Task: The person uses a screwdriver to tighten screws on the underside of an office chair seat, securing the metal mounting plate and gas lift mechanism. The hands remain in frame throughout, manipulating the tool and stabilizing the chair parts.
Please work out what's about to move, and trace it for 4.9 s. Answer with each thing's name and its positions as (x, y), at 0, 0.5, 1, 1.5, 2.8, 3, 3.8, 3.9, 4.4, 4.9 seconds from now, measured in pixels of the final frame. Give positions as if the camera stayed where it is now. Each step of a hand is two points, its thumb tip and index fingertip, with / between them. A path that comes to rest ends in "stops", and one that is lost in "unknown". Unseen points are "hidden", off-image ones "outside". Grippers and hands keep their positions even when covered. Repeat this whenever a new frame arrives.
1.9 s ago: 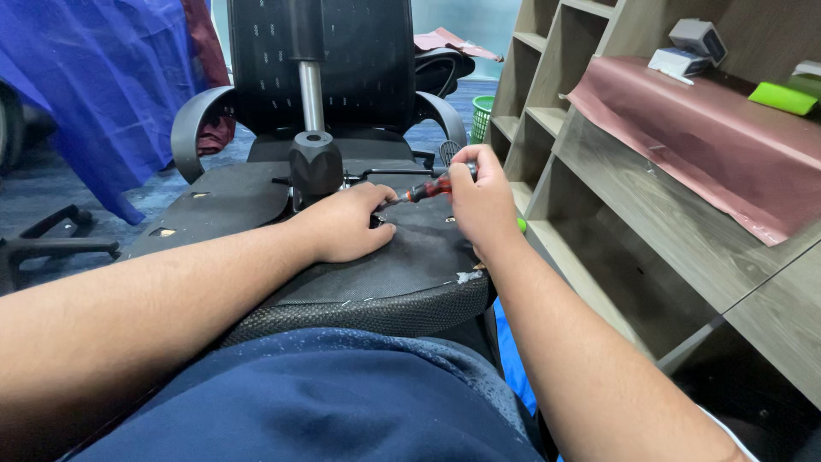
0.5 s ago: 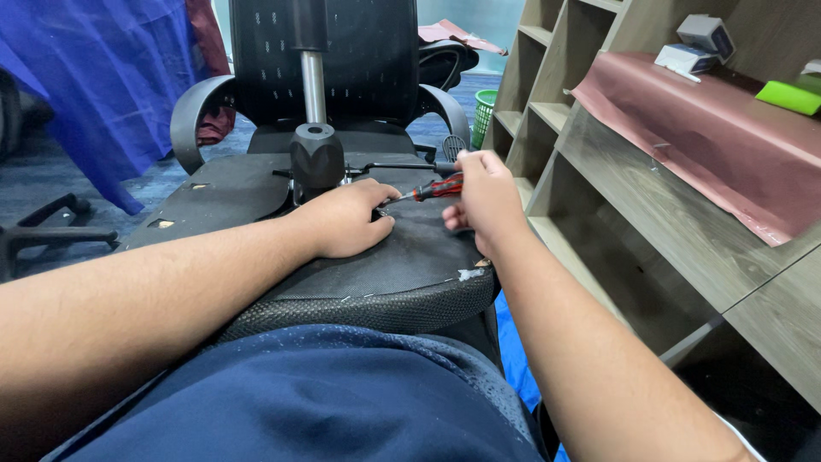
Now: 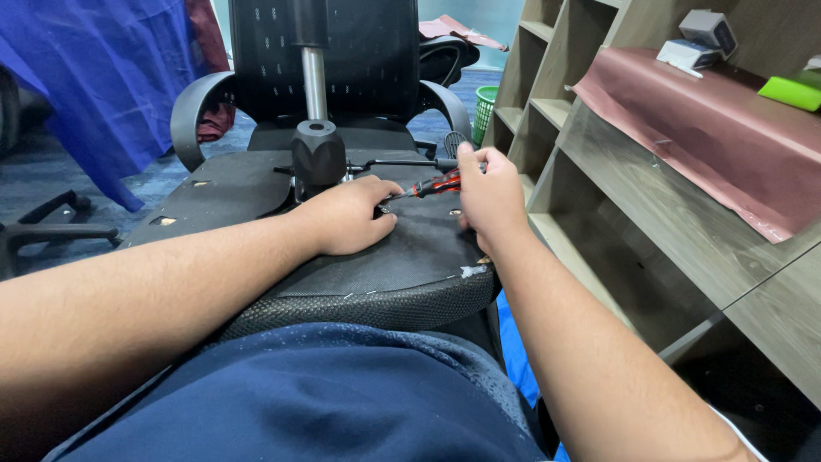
right hand: (462, 150)/(460, 170) (462, 157)/(469, 151) (465, 163)/(470, 155) (469, 150)/(462, 176) (460, 153)/(461, 157) (461, 158)/(459, 159) (456, 160)/(461, 148) (460, 163)/(460, 159) (453, 149)/(457, 162) (455, 155)/(455, 155)

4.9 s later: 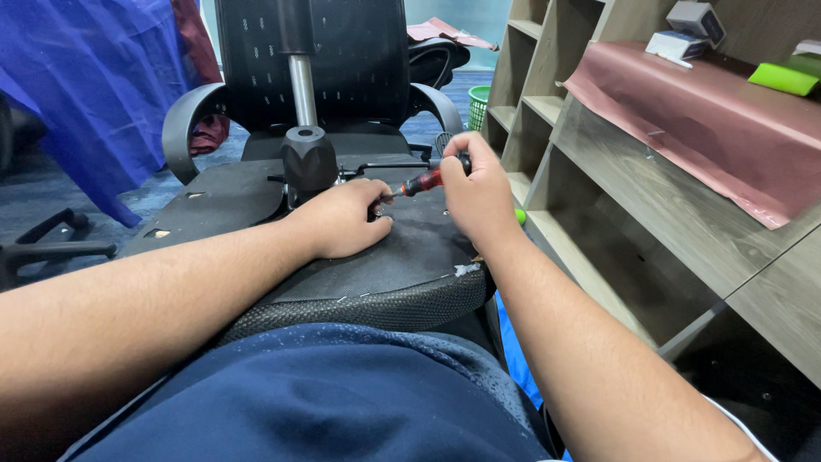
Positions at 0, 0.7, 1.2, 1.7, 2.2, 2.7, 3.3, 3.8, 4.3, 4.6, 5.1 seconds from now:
right hand: (446, 153)/(447, 153) (442, 155)/(450, 154) (441, 155)/(442, 152) (443, 166)/(455, 157) (439, 152)/(442, 163) (436, 172)/(442, 151) (439, 146)/(441, 155) (441, 167)/(449, 156) (443, 148)/(442, 164) (448, 149)/(446, 169) (441, 163)/(448, 160)

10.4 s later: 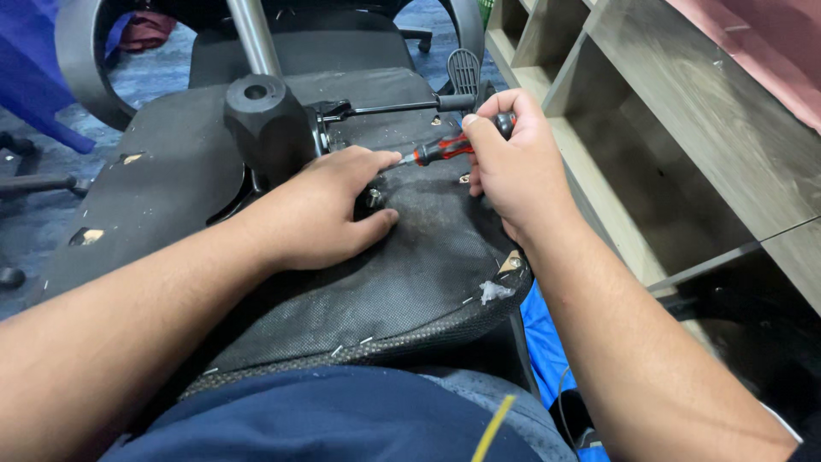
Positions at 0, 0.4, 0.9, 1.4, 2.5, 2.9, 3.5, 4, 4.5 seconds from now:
red and black screwdriver: (440, 150) (441, 157) (436, 147) (431, 152) (434, 158) (442, 166) (451, 170) (459, 135) (442, 93)
left hand: (393, 220)/(398, 155) (394, 226)/(400, 158) (386, 241)/(403, 176) (161, 153)/(86, 107) (198, 180)/(173, 178) (204, 196)/(196, 202) (195, 192)/(170, 198) (222, 148)/(190, 138) (312, 173)/(306, 150)
right hand: (465, 118)/(480, 116) (470, 136)/(481, 125) (450, 103)/(465, 102) (456, 113)/(460, 123) (456, 125)/(461, 132) (463, 133)/(468, 139) (471, 135)/(475, 143) (493, 85)/(495, 103) (483, 28)/(487, 63)

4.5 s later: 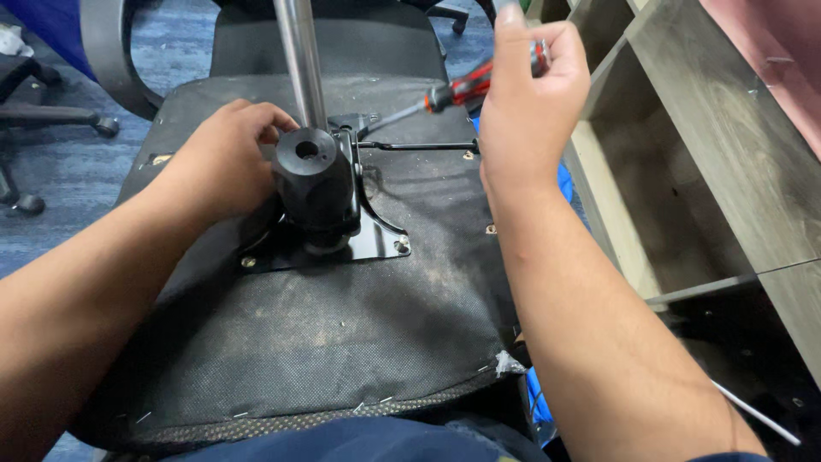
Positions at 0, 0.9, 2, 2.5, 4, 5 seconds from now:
red and black screwdriver: (454, 94) (403, 83) stops
left hand: (294, 168)/(287, 138) (284, 93)/(280, 101) (360, 114)/(366, 121) (357, 102)/(368, 114) stops
right hand: (516, 17)/(515, 60) (404, 35)/(429, 45) (415, 48)/(434, 52) (412, 55)/(433, 33) (408, 53)/(436, 60) (420, 71)/(428, 46)

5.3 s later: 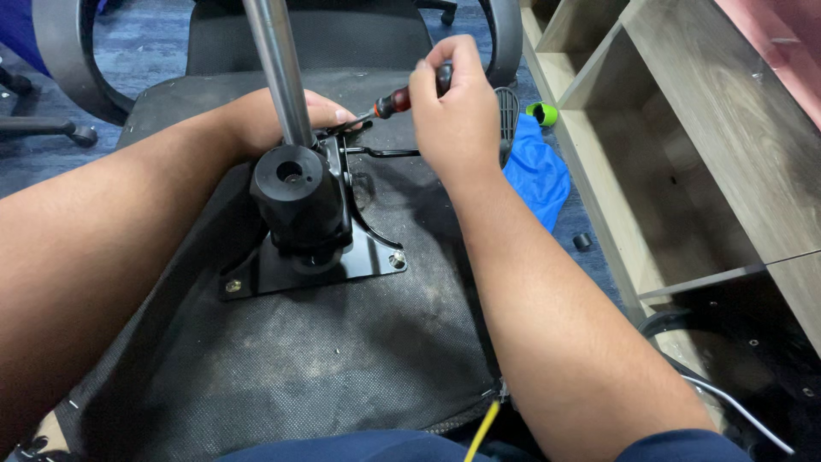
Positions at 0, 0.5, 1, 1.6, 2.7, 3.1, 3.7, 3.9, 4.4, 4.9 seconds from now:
right hand: (419, 62)/(429, 60) (422, 76)/(437, 43) (419, 66)/(438, 56) (408, 68)/(419, 57) (419, 77)/(434, 63) (425, 73)/(437, 51) (408, 70)/(427, 76) (414, 80)/(433, 50) (422, 81)/(435, 51) (426, 87)/(429, 61)

